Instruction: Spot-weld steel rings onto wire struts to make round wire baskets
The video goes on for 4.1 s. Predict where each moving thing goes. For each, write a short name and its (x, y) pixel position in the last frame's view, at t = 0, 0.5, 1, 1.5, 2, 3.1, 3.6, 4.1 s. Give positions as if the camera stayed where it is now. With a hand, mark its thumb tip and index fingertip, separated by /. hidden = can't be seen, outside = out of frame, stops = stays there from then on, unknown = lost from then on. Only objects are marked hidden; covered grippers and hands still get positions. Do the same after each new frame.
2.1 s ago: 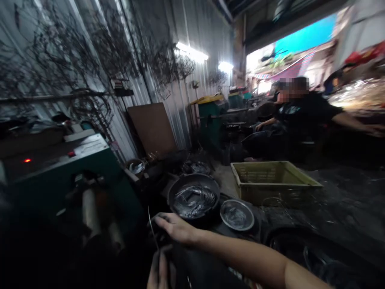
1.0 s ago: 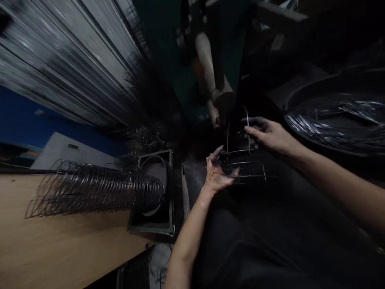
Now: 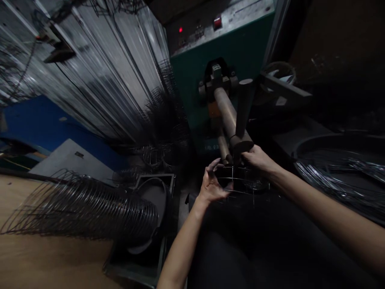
U-shaped wire strut: hidden hidden hidden outside outside (245, 155) (233, 168) (235, 163)
left hand: (233, 184)/(217, 160) (231, 181)/(216, 157) (232, 180)/(221, 162) (205, 202)/(186, 186) (293, 237)/(297, 225) (227, 179)/(213, 157) (221, 178)/(203, 158) (219, 176)/(203, 154)
right hand: (230, 149)/(238, 148) (227, 147)/(236, 149) (228, 146)/(229, 146) outside outside (240, 148)/(243, 151) (229, 150)/(239, 153) (228, 149)/(233, 150)

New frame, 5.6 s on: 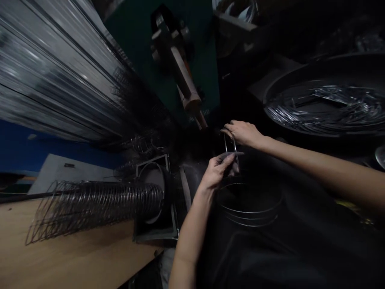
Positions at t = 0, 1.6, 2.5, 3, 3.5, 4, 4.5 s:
round wire basket: (248, 201) (240, 195) (227, 166) (214, 147) (209, 141) (209, 140) (210, 143)
left hand: (239, 155)/(245, 156) (220, 142)/(222, 139) (218, 175)/(211, 151) (206, 156)/(199, 140) (202, 148)/(195, 137) (199, 146)/(193, 134) (198, 147)/(188, 136)
right hand: (223, 130)/(224, 128) (226, 187)/(232, 192) (211, 136)/(218, 137) (200, 123)/(209, 120) (196, 117)/(208, 116) (196, 116)/(208, 115) (199, 109)/(207, 112)

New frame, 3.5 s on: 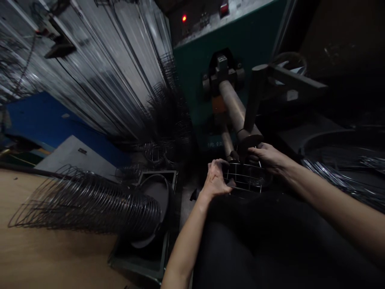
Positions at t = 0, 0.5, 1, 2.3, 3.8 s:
round wire basket: (245, 176) (243, 174) (244, 178) (248, 188) outside
left hand: (231, 180)/(227, 166) (228, 177)/(226, 162) (226, 178)/(219, 162) (225, 193)/(220, 167) (244, 206)/(247, 200)
right hand: (239, 146)/(250, 149) (235, 144)/(247, 147) (241, 138)/(249, 145) (265, 149)/(267, 154) unknown

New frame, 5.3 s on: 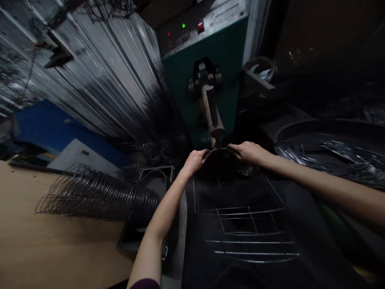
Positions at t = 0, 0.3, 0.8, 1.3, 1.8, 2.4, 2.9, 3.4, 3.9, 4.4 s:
round wire basket: (247, 225) (251, 223) (246, 225) (243, 220) (252, 238) (236, 193) (231, 173) (213, 171) (204, 167) (202, 167)
left hand: (210, 154)/(211, 155) (210, 153)/(212, 155) (207, 155)/(209, 157) (205, 155)/(207, 157) (198, 164)/(202, 162) (207, 185)/(210, 190) (202, 170)/(209, 170) (193, 172)/(194, 167) (187, 170)/(189, 167) (185, 168)/(188, 165)
right hand: (229, 151)/(228, 151) (229, 150)/(232, 152) (237, 150)/(239, 158) (235, 150)/(236, 158) (245, 159)/(242, 161) (297, 167)/(283, 162) unknown

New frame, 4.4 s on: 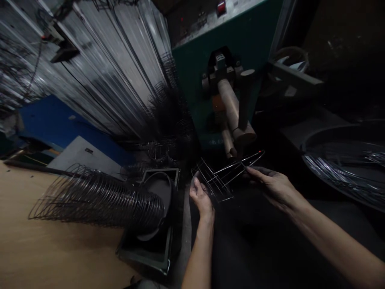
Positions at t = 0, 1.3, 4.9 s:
right hand: (244, 168)/(245, 168) (236, 198)/(230, 195) unknown

